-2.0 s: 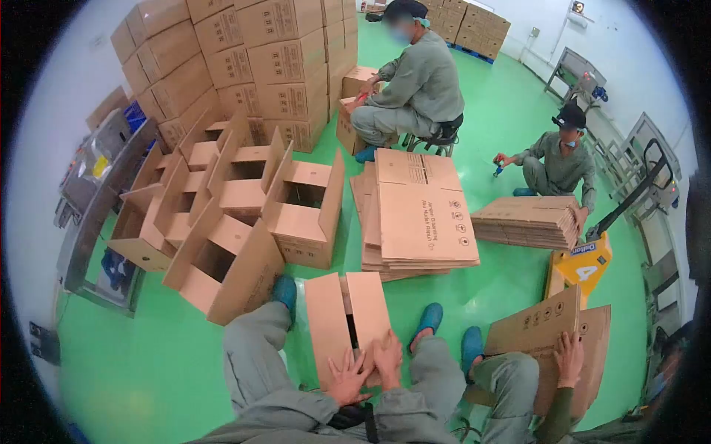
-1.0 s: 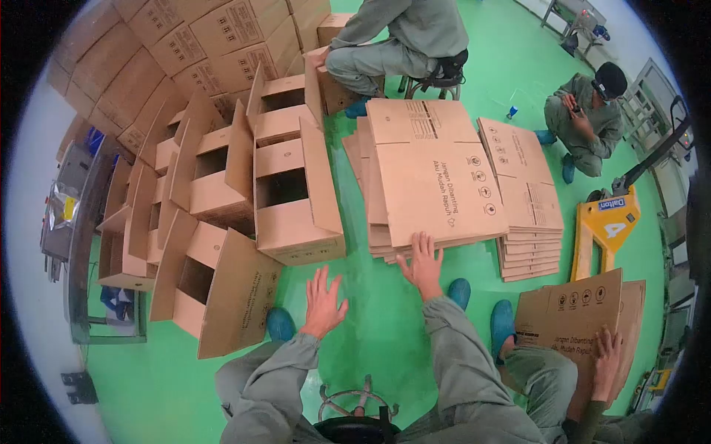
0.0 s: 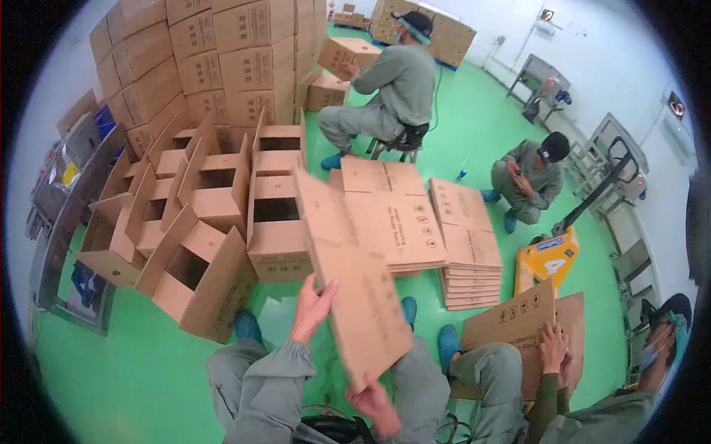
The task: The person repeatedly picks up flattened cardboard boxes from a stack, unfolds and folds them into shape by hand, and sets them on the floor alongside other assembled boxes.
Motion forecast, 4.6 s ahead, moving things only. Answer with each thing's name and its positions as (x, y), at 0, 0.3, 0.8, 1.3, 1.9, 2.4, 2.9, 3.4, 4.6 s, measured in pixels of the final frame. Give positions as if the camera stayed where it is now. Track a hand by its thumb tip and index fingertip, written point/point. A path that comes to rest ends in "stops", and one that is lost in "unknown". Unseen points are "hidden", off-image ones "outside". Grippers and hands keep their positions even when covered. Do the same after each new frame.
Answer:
brown cardboard box: (350, 277) (348, 318) (424, 330) (411, 326) (364, 342) (342, 334) (330, 334) (314, 342) (324, 339)
left hand: (334, 282)/(327, 274) (339, 345)/(331, 327) (412, 357)/(406, 339) (414, 346)/(396, 338) (357, 341)/(350, 337) (284, 364)/(274, 363) (367, 399)/(348, 398) (338, 366)/(334, 340) (335, 323)/(320, 303)
right hand: (369, 372)/(355, 370) (352, 418)/(355, 433) (370, 390)/(399, 374) (370, 375)/(379, 370) (336, 388)/(361, 370) (387, 347)/(402, 328) (380, 317)/(381, 294) (372, 323)/(372, 314) (350, 335)/(345, 328)

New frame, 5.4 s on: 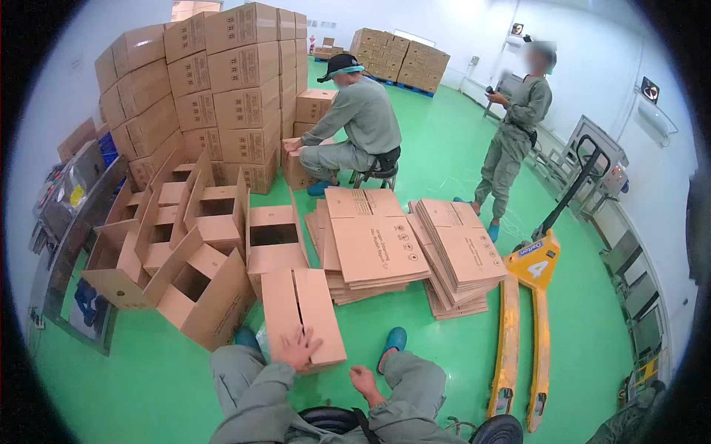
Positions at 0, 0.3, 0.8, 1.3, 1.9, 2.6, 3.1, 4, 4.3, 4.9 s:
brown cardboard box: (302, 316) (288, 277) (277, 255) stops
left hand: (311, 362)/(321, 342) (288, 308)/(294, 292) (333, 386)/(335, 365) (332, 411)/(330, 392) (334, 413)/(336, 395) (334, 415)/(333, 394) (334, 414)/(332, 395) (348, 418)/(357, 395) (354, 421)/(367, 399) (355, 418)/(361, 397)
right hand: (349, 371)/(352, 368) (337, 382)/(339, 379) (334, 390)/(336, 385) (326, 395)/(325, 388) (328, 399)/(328, 396) (330, 402)/(327, 394) (330, 400)/(327, 393) (350, 402)/(348, 395) (360, 405)/(362, 399) (359, 404)/(357, 398)

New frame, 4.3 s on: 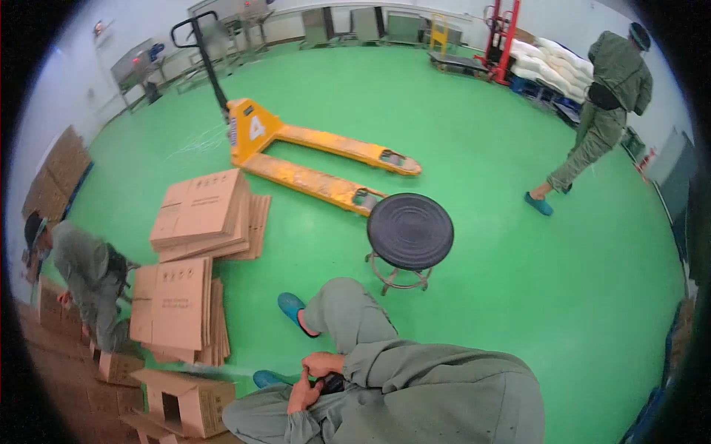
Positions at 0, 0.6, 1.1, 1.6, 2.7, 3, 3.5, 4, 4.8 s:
brown cardboard box: (170, 302) (170, 302) (170, 302) (170, 302) (200, 303) (214, 310) (219, 301) stops
stack of flattened cardboard boxes: (180, 311) (180, 311) (180, 311) (180, 311) (209, 308) (225, 314) (230, 310) stops
left hand: (324, 385)/(305, 366) (324, 381)/(305, 367) (250, 350)/(254, 353) (222, 369)/(230, 368) (252, 363)/(259, 359) (291, 359)/(305, 363) (315, 316)/(334, 323) (346, 298)/(354, 303) (372, 317)/(371, 323)
right hand: (312, 371)/(308, 367) (315, 369)/(310, 367) (295, 334)/(296, 331) (235, 279)/(237, 274) (253, 274)/(252, 270) (280, 267)/(280, 264) (290, 254)/(293, 252) (281, 248)/(285, 247) (317, 246)/(313, 244)

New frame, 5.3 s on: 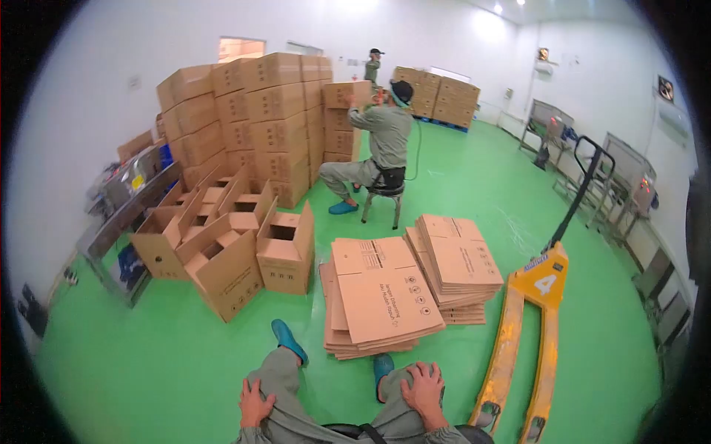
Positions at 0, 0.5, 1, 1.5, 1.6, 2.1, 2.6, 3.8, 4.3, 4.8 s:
left hand: (274, 398)/(260, 385) (275, 382)/(266, 377) (271, 379)/(264, 378) stops
right hand: (403, 383)/(411, 371) (393, 359)/(403, 351) (396, 358)/(405, 352) (402, 360)/(410, 355) stops

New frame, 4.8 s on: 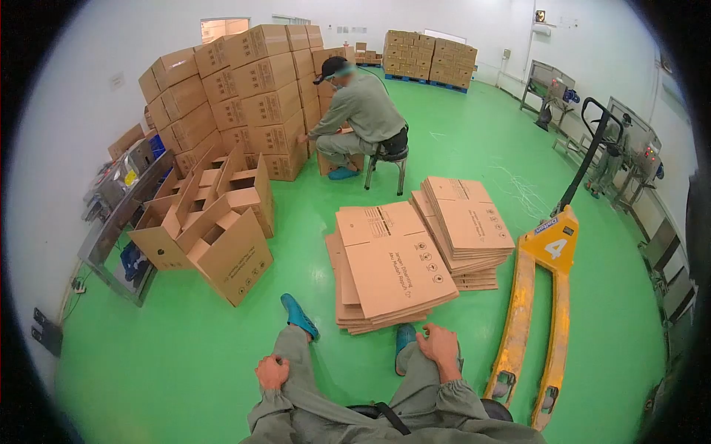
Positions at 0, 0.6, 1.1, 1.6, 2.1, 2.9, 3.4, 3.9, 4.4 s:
brown cardboard box: (394, 259) (394, 259) (394, 259) (394, 259) (394, 259) (392, 251) (339, 291) (283, 320) (292, 305)
left hand: (285, 361)/(277, 359) (285, 362)/(277, 359) (285, 362)/(277, 360) (285, 362)/(278, 361) (288, 371)/(281, 366) (270, 354)/(264, 352) (284, 311)/(295, 315) (289, 330)/(281, 324) (294, 297)/(281, 298)
right hand: (419, 335)/(426, 329) (419, 335)/(426, 329) (419, 335)/(425, 329) (417, 338)/(425, 331) (374, 323)/(379, 327) (375, 302)/(372, 310) (351, 352)/(354, 362) (326, 373)/(335, 370) (322, 352)/(326, 350)

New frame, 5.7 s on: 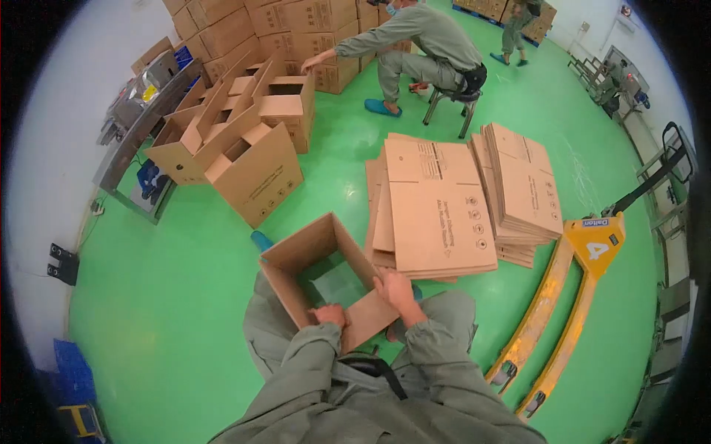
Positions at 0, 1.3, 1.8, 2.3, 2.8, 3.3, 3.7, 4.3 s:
brown cardboard box: (328, 283) (330, 280) (314, 244) (323, 140) (337, 108) stops
brown cardboard box: (439, 205) (439, 205) (439, 205) (439, 205) (437, 206) (439, 195) (325, 233) (297, 251)
left hand: (349, 320)/(334, 311) (324, 271)/(302, 260) (341, 312)/(321, 283) (335, 186)/(336, 159) (345, 330)/(335, 318) (335, 299)/(330, 292) (290, 230)/(289, 227) (302, 264)/(295, 255)
right hand: (375, 278)/(380, 272) (350, 300)/(353, 284) (345, 280)/(362, 272) (417, 270)/(416, 278) (406, 264)/(413, 279) (404, 240)/(403, 241) (371, 314)/(363, 321) (314, 324)/(323, 300)

